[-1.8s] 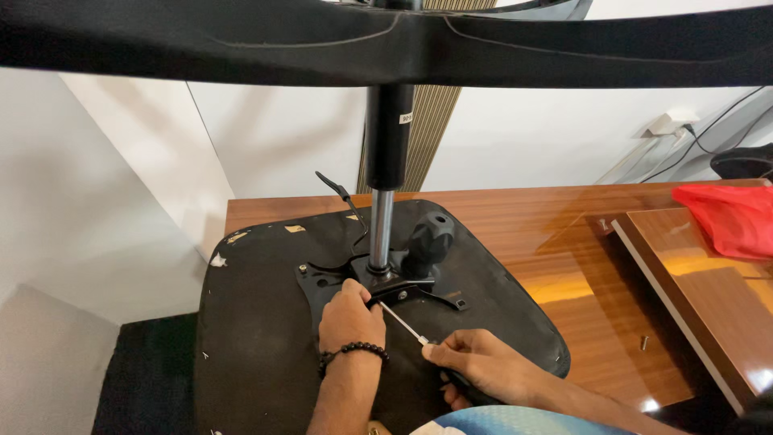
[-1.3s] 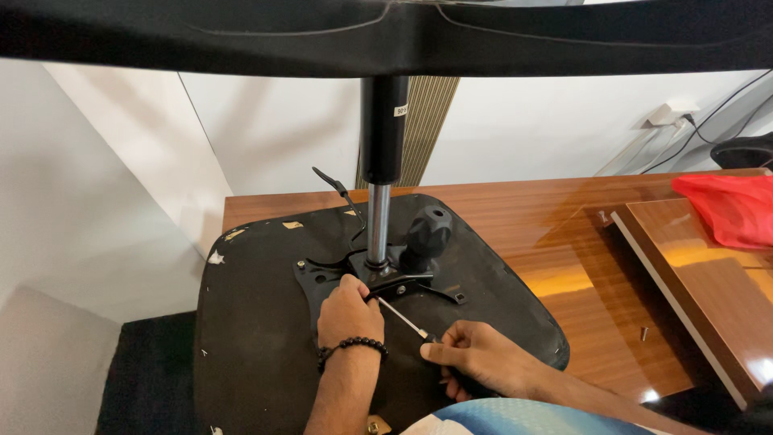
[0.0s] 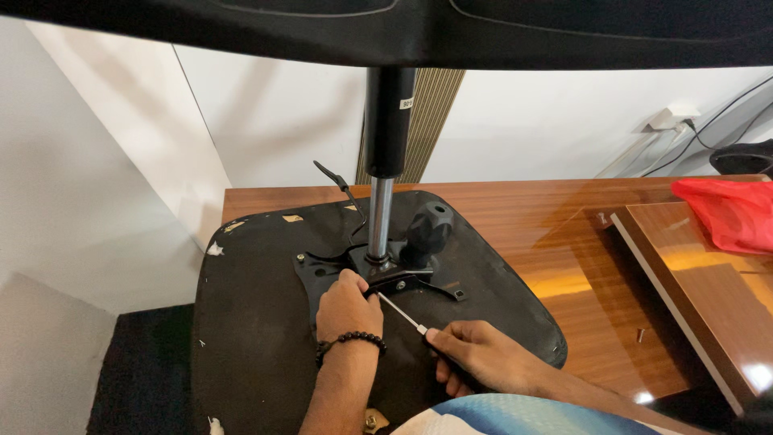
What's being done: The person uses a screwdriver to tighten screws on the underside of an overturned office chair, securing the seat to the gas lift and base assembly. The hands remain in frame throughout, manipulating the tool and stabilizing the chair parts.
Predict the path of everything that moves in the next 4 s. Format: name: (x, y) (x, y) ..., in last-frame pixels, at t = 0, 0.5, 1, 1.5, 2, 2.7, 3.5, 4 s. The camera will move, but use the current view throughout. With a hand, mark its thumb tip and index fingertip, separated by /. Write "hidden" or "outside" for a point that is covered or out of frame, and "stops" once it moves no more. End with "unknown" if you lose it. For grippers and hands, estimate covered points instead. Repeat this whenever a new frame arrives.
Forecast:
right hand: (429, 331)/(438, 362) (429, 327)/(439, 358) (418, 331)/(436, 359) (418, 342)/(432, 351) (427, 323)/(427, 359) (424, 335)/(434, 359) (419, 346)/(437, 350) (424, 327)/(429, 355)

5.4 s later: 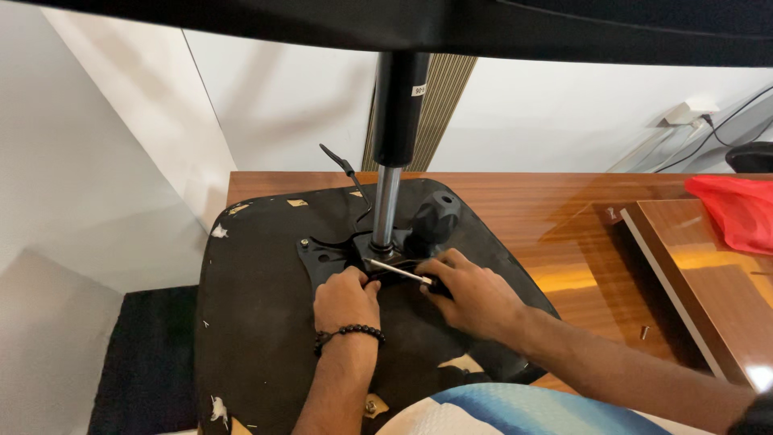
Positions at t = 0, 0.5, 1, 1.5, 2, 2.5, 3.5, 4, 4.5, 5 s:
black-handled screwdriver: (431, 283) (430, 269) (430, 266) (443, 262) (450, 266) (462, 294) (476, 325) (467, 329) (465, 333) (456, 334)
black office chair: (382, 247) (381, 245) (382, 246) (390, 246) (398, 256) stops
left hand: (376, 282)/(364, 285) (377, 282)/(365, 287) (379, 281)/(365, 288) (390, 279)/(377, 289) (399, 291)/(386, 304) (405, 292)/(383, 306) (400, 295)/(384, 299) (402, 296)/(382, 299) (406, 296)/(383, 300) (419, 304)/(376, 298)
right hand: (427, 295)/(421, 272) (417, 276)/(428, 266) (417, 275)/(432, 267) (429, 274)/(447, 266) (440, 286)/(457, 279) (458, 314)/(475, 294) (475, 348)/(472, 323) (456, 343)/(481, 345) (459, 345)/(493, 347) (446, 340)/(483, 351)

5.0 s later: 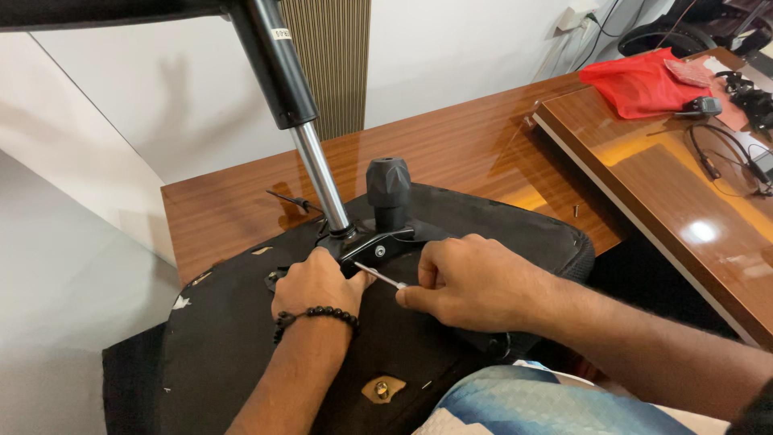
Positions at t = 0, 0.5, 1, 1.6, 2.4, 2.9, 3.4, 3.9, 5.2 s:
black-handled screwdriver: (411, 291) (411, 298) (411, 301) (414, 300) (418, 279) (412, 273) (408, 258) (409, 275) (408, 276)
left hand: (374, 273)/(332, 281) (363, 270)/(326, 270) (362, 271)/(331, 270) (366, 270)/(360, 265) (371, 267)/(363, 264) (371, 266)/(365, 261) (370, 266)/(367, 256) (369, 266)/(370, 254) (370, 267)/(367, 250)
right hand: (401, 300)/(441, 300) (404, 316)/(420, 290) (399, 328)/(422, 287) (403, 311)/(430, 295) (434, 320)/(426, 261) (427, 318)/(413, 257) (442, 283)/(408, 252) (420, 317)/(387, 273) (417, 320)/(406, 264)

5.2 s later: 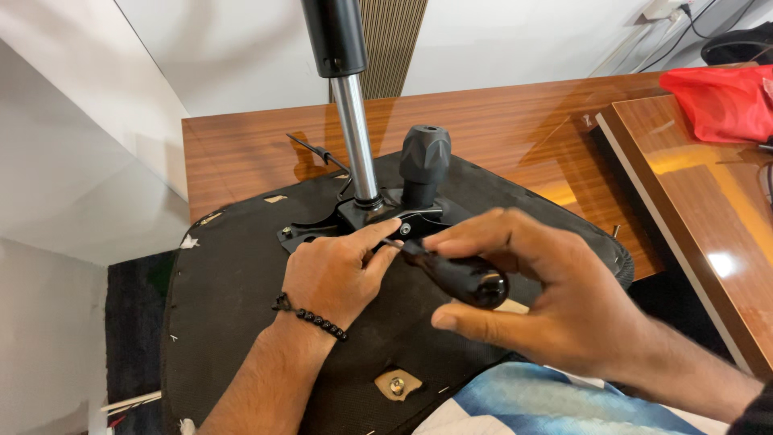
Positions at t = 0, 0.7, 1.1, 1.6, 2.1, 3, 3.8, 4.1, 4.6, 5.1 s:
black-handled screwdriver: (447, 269) (455, 254) (442, 265) (441, 261) (448, 257) (453, 239) (458, 229) (450, 224) (460, 223) (462, 215)
left hand: (396, 248)/(394, 227) (395, 244)/(394, 234) (405, 252)/(388, 233) (400, 251)/(394, 245) (400, 254)/(391, 240) (396, 252)/(370, 217) (381, 243)/(381, 232) (379, 244)/(382, 232) (380, 242)/(382, 233) (378, 244)/(378, 213)
right hand: (450, 321)/(446, 255) (455, 281)/(476, 226) (455, 310)/(464, 253) (452, 299)/(466, 243) (456, 292)/(470, 233) (485, 264)/(501, 204) (487, 227)/(522, 177) (482, 237)/(504, 193) (493, 234)/(494, 186) (487, 216)/(512, 172)

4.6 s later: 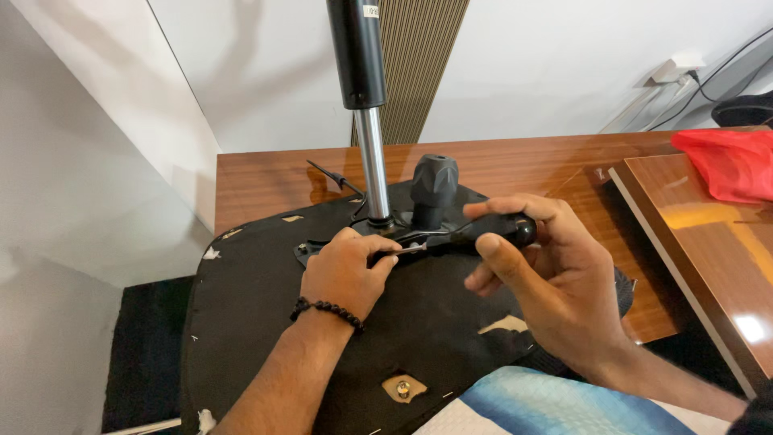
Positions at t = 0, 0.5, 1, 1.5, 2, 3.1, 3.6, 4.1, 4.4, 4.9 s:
black-handled screwdriver: (465, 238) (468, 233) (463, 245) (460, 251) (460, 244) (457, 253) (499, 235) (487, 249) (482, 257) (474, 254)
left hand: (392, 258)/(395, 250) (390, 260)/(392, 233) (389, 263)/(387, 239) (390, 260)/(388, 237) (388, 260)/(390, 239) (396, 259)/(387, 240) (412, 260)/(378, 226) (412, 257)/(372, 234) (418, 258)/(371, 233) (426, 256)/(380, 236)
right hand: (494, 248)/(496, 206) (490, 234)/(513, 196) (468, 259)/(497, 216) (468, 279)/(462, 230) (470, 268)/(486, 221) (499, 281)/(494, 232) (535, 236)/(552, 206) (523, 254)/(539, 223) (507, 270)/(526, 238) (495, 282)/(499, 229)

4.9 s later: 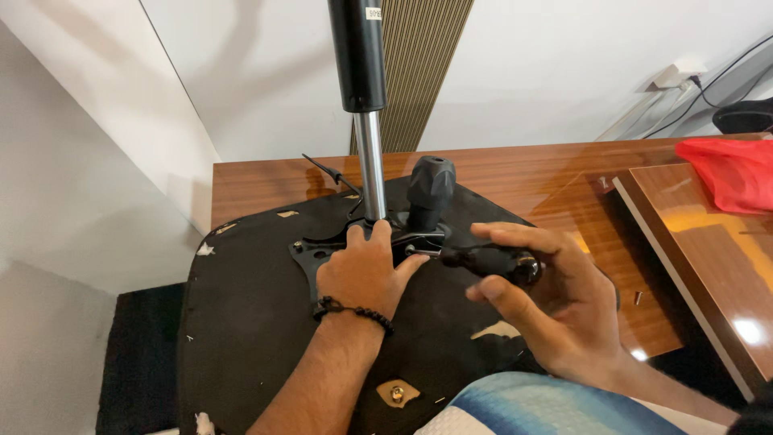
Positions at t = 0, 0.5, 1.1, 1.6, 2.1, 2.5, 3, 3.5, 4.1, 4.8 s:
black-handled screwdriver: (475, 259) (470, 255) (475, 252) (473, 254) (476, 248) (472, 254) (473, 255) (476, 247) (482, 238) (477, 235)
left hand: (426, 259)/(380, 239) (415, 258)/(378, 235) (409, 258)/(379, 227) (409, 257)/(378, 231) (414, 257)/(381, 229) (413, 255)/(380, 231) (420, 259)/(379, 235) (416, 256)/(378, 228) stops
right hand: (496, 287)/(501, 234) (496, 287)/(498, 236) (501, 273)/(507, 229) (499, 277)/(511, 230) (506, 267)/(514, 227) (511, 283)/(512, 237) (516, 280)/(511, 239) (516, 267)/(515, 218) (519, 250)/(531, 201) (518, 257)/(528, 203)

